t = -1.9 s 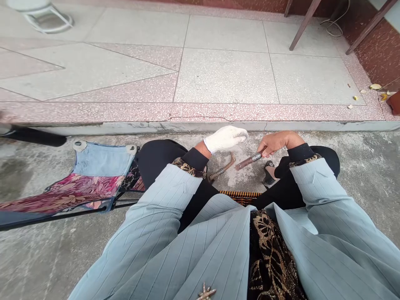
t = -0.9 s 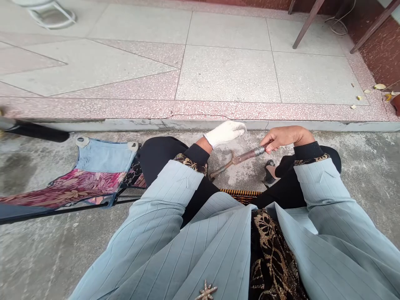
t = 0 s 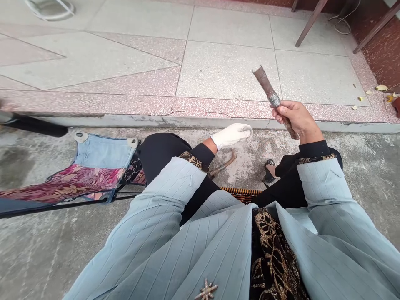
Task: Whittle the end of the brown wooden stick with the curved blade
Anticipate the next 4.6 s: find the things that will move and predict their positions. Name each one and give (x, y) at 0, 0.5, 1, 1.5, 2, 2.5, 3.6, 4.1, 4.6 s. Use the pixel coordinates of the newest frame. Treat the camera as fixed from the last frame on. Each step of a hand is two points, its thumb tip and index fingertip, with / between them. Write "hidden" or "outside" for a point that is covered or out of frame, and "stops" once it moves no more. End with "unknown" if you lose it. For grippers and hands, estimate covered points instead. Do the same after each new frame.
curved blade with wooden handle: (274, 100) (261, 143) (266, 113) (260, 139) (267, 114) (273, 103) (261, 143) (272, 107) (258, 144)
bent brown wooden stick: (231, 160) (231, 160) (232, 159) (231, 160) (241, 161) (238, 169) stops
left hand: (254, 135)/(251, 139) (249, 139)/(249, 141) (255, 141)/(254, 144) (251, 135)/(250, 139) (253, 135)/(251, 139) (251, 135)/(250, 138) (244, 134)/(244, 136) (251, 137)/(252, 139) (245, 133)/(246, 136)
right hand: (271, 111)/(272, 117) (267, 145)/(270, 146) (269, 120)/(270, 123) (266, 142)/(267, 144) (271, 121)/(271, 124) (272, 115)/(274, 121) (265, 144)/(267, 145) (271, 112)/(273, 117) (263, 146)/(265, 146)

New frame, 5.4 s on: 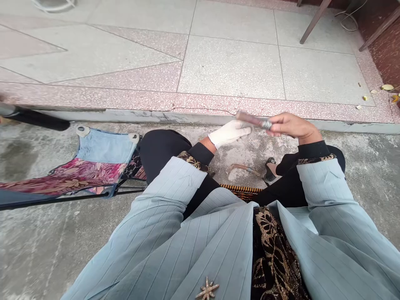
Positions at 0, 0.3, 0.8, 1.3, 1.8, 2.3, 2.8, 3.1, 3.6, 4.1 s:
curved blade with wooden handle: (266, 124) (280, 99) (260, 147) (263, 124) (270, 106) (261, 150) (275, 101) (263, 135) (266, 118) (271, 109)
bent brown wooden stick: (238, 166) (237, 163) (233, 159) (230, 164) (232, 159) (236, 157) (229, 158) (224, 152) stops
left hand: (252, 132)/(251, 137) (254, 137)/(253, 140) (240, 123)/(242, 125) (248, 135)/(248, 136) (249, 134)/(252, 134) (247, 136)/(249, 137) (253, 142)/(253, 145) (247, 132)/(249, 134) (254, 141)/(254, 145) (250, 135)/(251, 138)
right hand: (268, 132)/(268, 136) (275, 102)/(277, 110) (266, 148)/(267, 149) (267, 128)/(269, 132) (270, 112)/(273, 118) (266, 150)/(269, 151) (274, 106)/(274, 112) (267, 139)/(270, 142) (270, 124)/(272, 128) (269, 117)/(274, 123)

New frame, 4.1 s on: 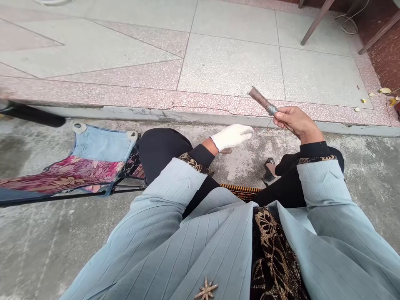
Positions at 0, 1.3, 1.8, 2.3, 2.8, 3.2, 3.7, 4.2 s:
curved blade with wooden handle: (271, 109) (273, 125) (260, 151) (265, 123) (261, 136) (259, 135) (274, 112) (261, 156)
bent brown wooden stick: (226, 152) (226, 152) (227, 152) (228, 153) (228, 153) (229, 155) (230, 157) (237, 155)
left hand: (250, 135)/(251, 138) (247, 137)/(248, 138) (243, 136)/(244, 137) (249, 144)/(247, 147) (247, 139)/(245, 144) (248, 150)/(249, 152) (250, 144)/(251, 147) (244, 135)/(246, 136)
right hand: (270, 117)/(274, 123) (272, 133)/(271, 137) (264, 155)/(270, 156) (267, 127)/(270, 132) (261, 145)/(265, 148) (260, 138)/(265, 140) (273, 114)/(272, 123) (266, 160)/(264, 161)

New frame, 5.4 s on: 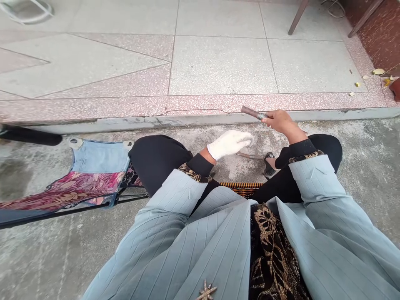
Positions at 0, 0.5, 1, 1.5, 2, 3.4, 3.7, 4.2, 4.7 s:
curved blade with wooden handle: (261, 116) (262, 115) (254, 142) (252, 137) (258, 146) (259, 121) (256, 156) (258, 125) (254, 163)
left hand: (248, 143)/(250, 145) (240, 131)/(243, 132) (237, 135)/(239, 136) (241, 136)/(244, 136) (246, 144)/(246, 147) (250, 148)/(250, 150) (241, 141)/(241, 141) (249, 150)/(247, 151) (243, 149)/(243, 149)
right hand: (262, 120)/(265, 123) (261, 124)/(260, 126) (257, 144)/(260, 146) (256, 141)/(248, 139) (260, 146)/(263, 148) (260, 125)/(260, 125) (259, 160)/(260, 160) (255, 126)/(257, 128) (258, 166)/(256, 165)

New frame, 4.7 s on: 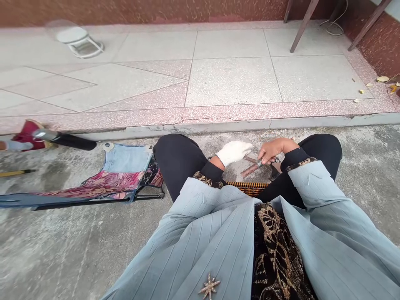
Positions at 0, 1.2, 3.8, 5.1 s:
curved blade with wooden handle: (259, 164) (259, 121) (262, 138) (258, 132)
bent brown wooden stick: (249, 159) (253, 160) hidden (236, 170)
right hand: (262, 166)/(261, 166) (258, 122)/(262, 128) (262, 143)/(254, 141) (257, 133)/(256, 131)

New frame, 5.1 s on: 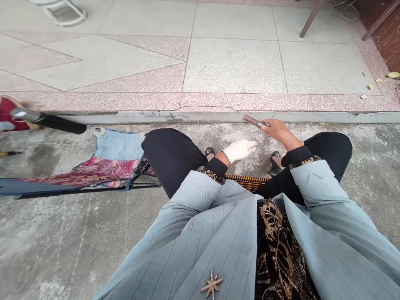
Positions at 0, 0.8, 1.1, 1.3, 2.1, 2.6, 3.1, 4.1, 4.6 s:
curved blade with wooden handle: (261, 125) (259, 132) (258, 131) (261, 134) (261, 127) (262, 122) (262, 134) (261, 156) (261, 124)
bent brown wooden stick: (236, 163) (237, 160) (236, 161) (236, 161) (241, 159) (243, 157) (242, 160) (242, 159) (237, 164)
left hand: (254, 148)/(251, 151) (252, 143)/(251, 149) (252, 146)/(251, 149) (253, 148)/(252, 150) (254, 146)/(253, 148) (249, 141)/(249, 144) (250, 147)/(250, 150) (249, 147)/(249, 148) (255, 147)/(255, 149)
right hand: (260, 127)/(258, 124) (261, 135)/(255, 133) (259, 133)/(259, 134) (262, 135)/(265, 136) (261, 130)/(262, 132) (261, 126)/(257, 126) unknown

